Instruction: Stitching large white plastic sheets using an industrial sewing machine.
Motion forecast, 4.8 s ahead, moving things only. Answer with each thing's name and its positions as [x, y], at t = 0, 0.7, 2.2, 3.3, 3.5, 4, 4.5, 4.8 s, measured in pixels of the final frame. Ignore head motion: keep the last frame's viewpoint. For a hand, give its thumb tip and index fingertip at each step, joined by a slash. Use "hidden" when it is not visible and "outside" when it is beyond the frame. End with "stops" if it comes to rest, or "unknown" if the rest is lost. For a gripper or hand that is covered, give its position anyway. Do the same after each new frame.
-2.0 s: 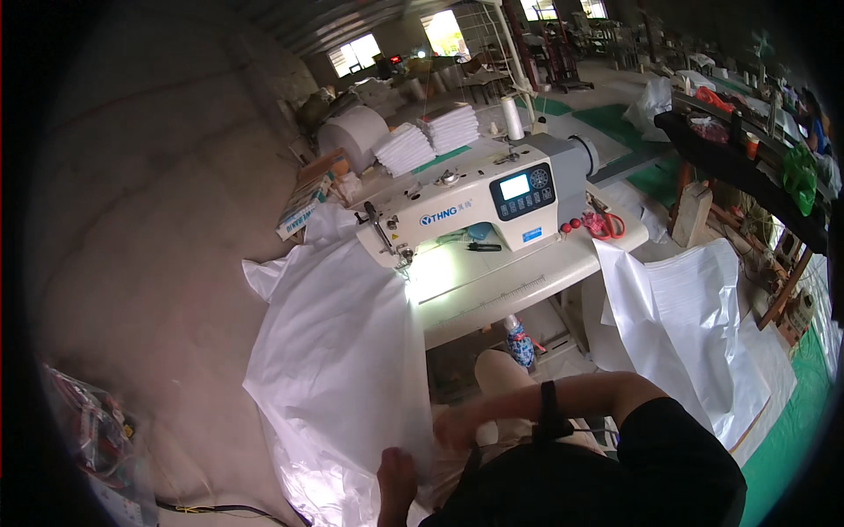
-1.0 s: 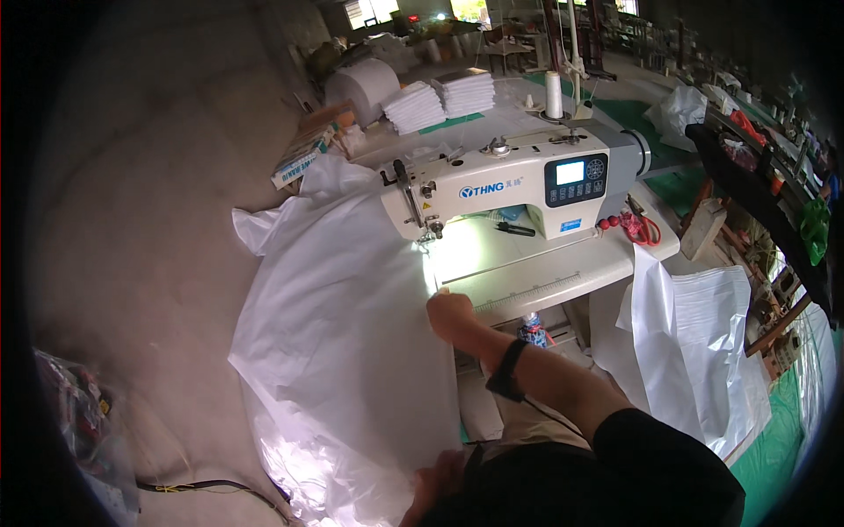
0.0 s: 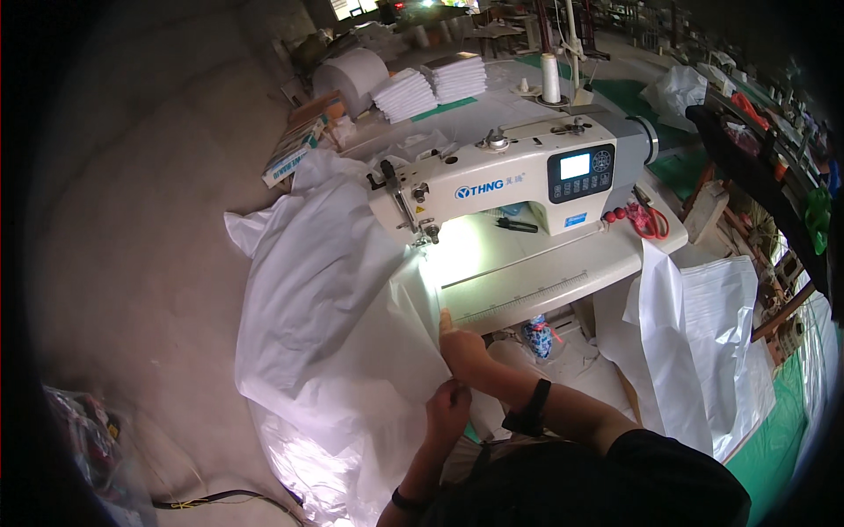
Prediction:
large white plastic sheet: [343, 316] [344, 315] [333, 328] [342, 357] [340, 358] [335, 342] [326, 316] [333, 323]
left hand: [463, 388]/[461, 387] [364, 351]/[340, 340] [269, 331]/[260, 324] [390, 406]/[381, 405] [367, 329]/[353, 312] [344, 317]/[336, 300] [308, 335]/[304, 324] [320, 345]/[315, 334]
right hand: [451, 344]/[453, 309] [448, 336]/[448, 308] [438, 278]/[438, 277] [414, 369]/[413, 377] [410, 392]/[414, 397] [372, 387]/[368, 386] [365, 347]/[362, 337] [397, 461]/[377, 438]

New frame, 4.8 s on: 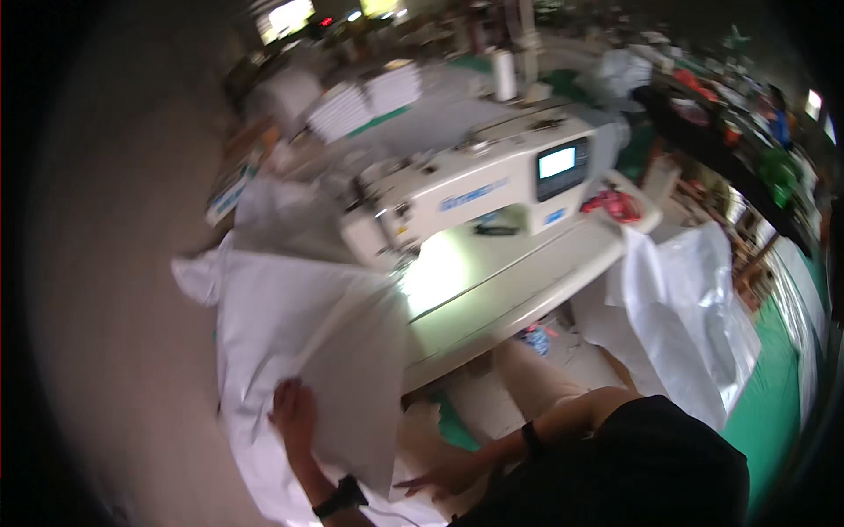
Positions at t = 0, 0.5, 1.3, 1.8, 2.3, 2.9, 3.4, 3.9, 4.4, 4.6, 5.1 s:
large white plastic sheet: [314, 369] [321, 339] [343, 411] [351, 407] [359, 405] [354, 403] [353, 404] [365, 406] [351, 415] [350, 414] [343, 409]
left hand: [306, 396]/[297, 384] [300, 388]/[290, 379] [394, 406]/[383, 394] [355, 400]/[334, 373] [344, 372]/[345, 371] [475, 445]/[461, 437] [369, 408]/[349, 378] [401, 426]/[403, 416] [464, 401]/[457, 394] [463, 391]/[457, 393] [480, 393]/[476, 395]
right hand: [424, 498]/[394, 480] [423, 475]/[404, 449] [446, 421]/[435, 422] [470, 413]/[463, 418] [473, 415]/[470, 424] [463, 414]/[459, 418] [465, 419]/[455, 424] [466, 417]/[460, 419] [479, 435]/[475, 435] [459, 350]/[467, 352] [414, 295]/[413, 289]

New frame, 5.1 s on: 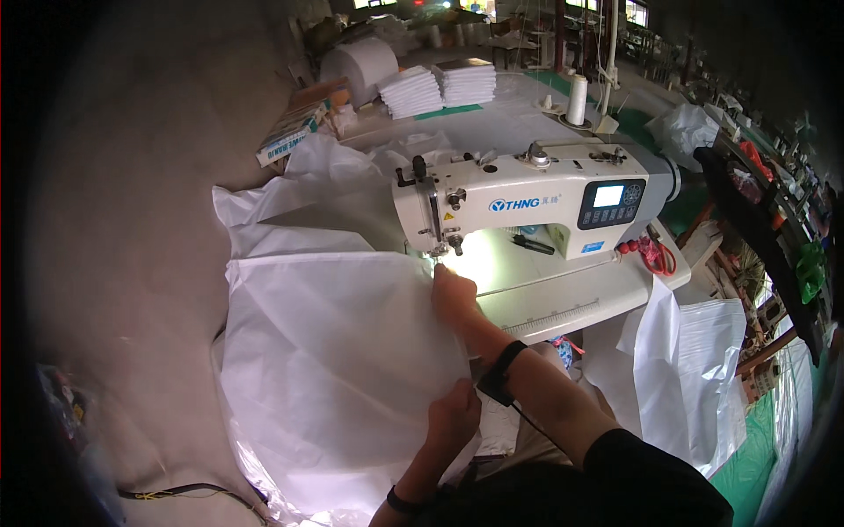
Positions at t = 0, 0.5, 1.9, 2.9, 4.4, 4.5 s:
large white plastic sheet: [340, 369] [338, 372] [334, 357] [338, 305] [335, 362] [337, 363]
left hand: [474, 392]/[470, 392] [462, 395]/[460, 391] [422, 386]/[411, 380] [348, 356]/[325, 340] [357, 398]/[334, 382] [346, 398]/[329, 388]
right hand: [441, 283]/[441, 277] [443, 296]/[442, 288] [455, 347]/[457, 322] [435, 419]/[433, 415] [440, 457]/[435, 462] [442, 457]/[440, 462]

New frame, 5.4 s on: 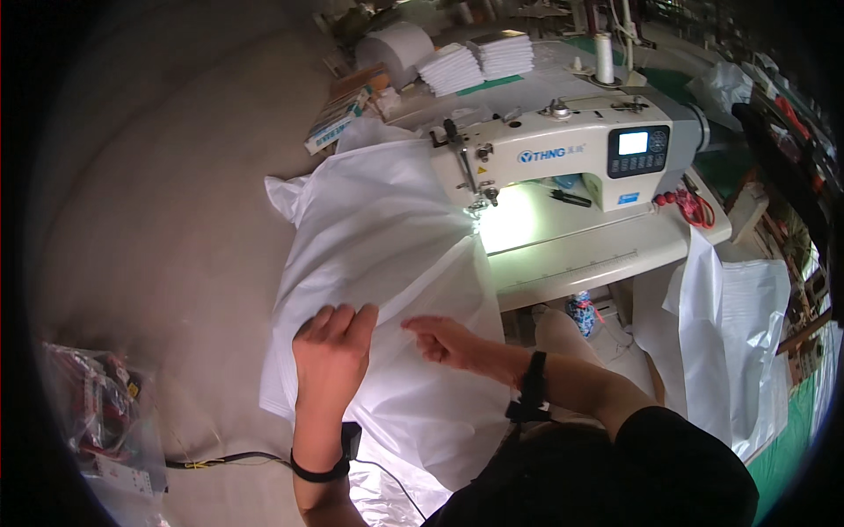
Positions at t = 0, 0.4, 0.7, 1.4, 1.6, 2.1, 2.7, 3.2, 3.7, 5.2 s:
large white plastic sheet: [389, 290] [404, 309] [401, 327] [389, 332] [389, 335] [388, 330] [395, 306] [396, 288] [391, 278] [388, 285]
left hand: [360, 330]/[369, 319] [419, 375]/[409, 372] [467, 411]/[450, 402] [472, 412]/[466, 410] [471, 419]/[465, 421] [479, 445]/[476, 449] [501, 435]/[496, 430] [500, 390]/[498, 394] [508, 353]/[509, 356] [397, 260]/[383, 247]
right hand: [417, 322]/[417, 325] [435, 378]/[422, 376] [453, 474]/[446, 470] [474, 452]/[473, 444] [471, 467]/[467, 461] [484, 289]/[488, 289] [492, 294]/[494, 266] [497, 305]/[500, 274] [501, 310]/[505, 276] [484, 250]/[484, 246]

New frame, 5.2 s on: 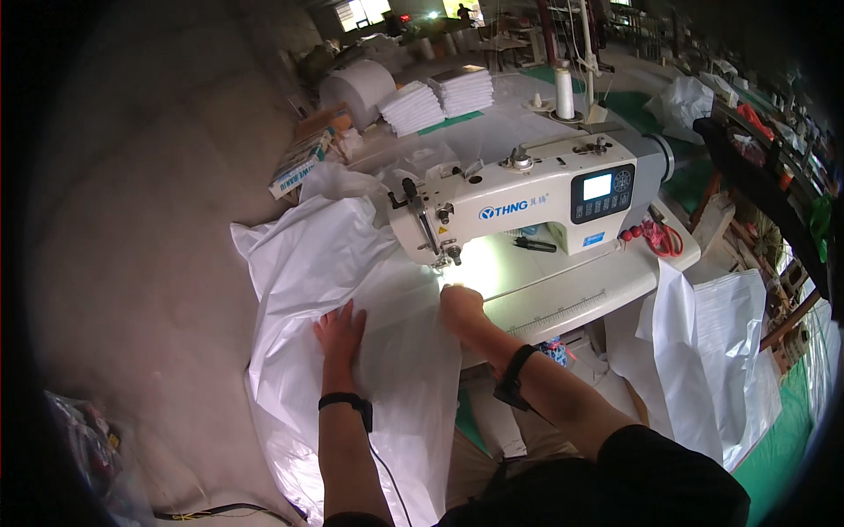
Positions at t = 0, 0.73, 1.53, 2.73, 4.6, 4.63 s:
left hand: [364, 317]/[349, 304] [341, 351]/[337, 336] [382, 355]/[370, 345] [386, 320]/[390, 305] [295, 327]/[296, 317] [285, 333]/[286, 322]
right hand: [450, 303]/[450, 299] [442, 404]/[432, 397] [504, 471]/[499, 470] [462, 312]/[461, 301] [453, 303]/[455, 304] [452, 302]/[455, 304]

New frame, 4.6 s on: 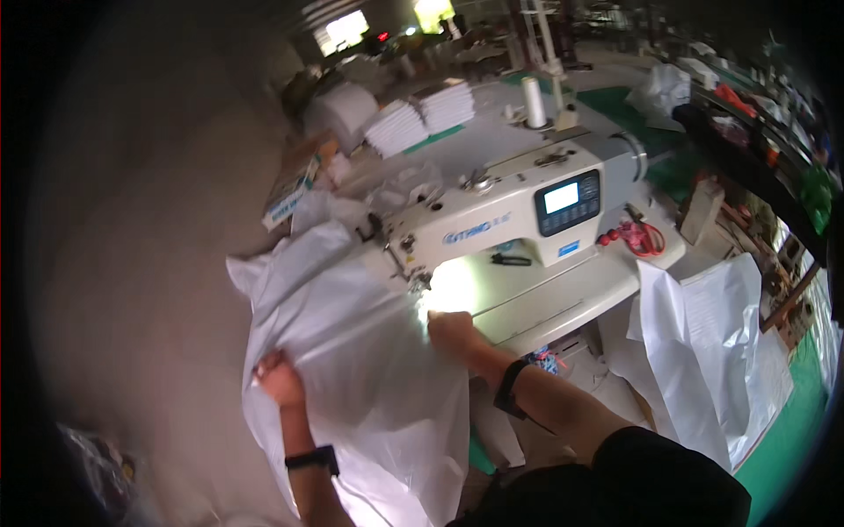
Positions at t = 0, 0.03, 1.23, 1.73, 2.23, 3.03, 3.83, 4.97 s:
large white plastic sheet: [356, 369] [358, 368] [352, 373] [350, 414] [327, 392] [332, 390] [351, 406] [348, 401]
left hand: [288, 357]/[289, 348] [279, 364]/[280, 353] [336, 349]/[318, 344] [278, 428]/[266, 424] [342, 372]/[334, 358] [345, 369]/[340, 371] [430, 422]/[420, 415] [363, 384]/[365, 385]
right hand: [435, 324]/[437, 325] [434, 323]/[437, 325] [498, 411]/[502, 422] [484, 435]/[486, 449] [382, 419]/[379, 412] [434, 476]/[428, 472] [465, 428]/[463, 427] [452, 421]/[447, 423]

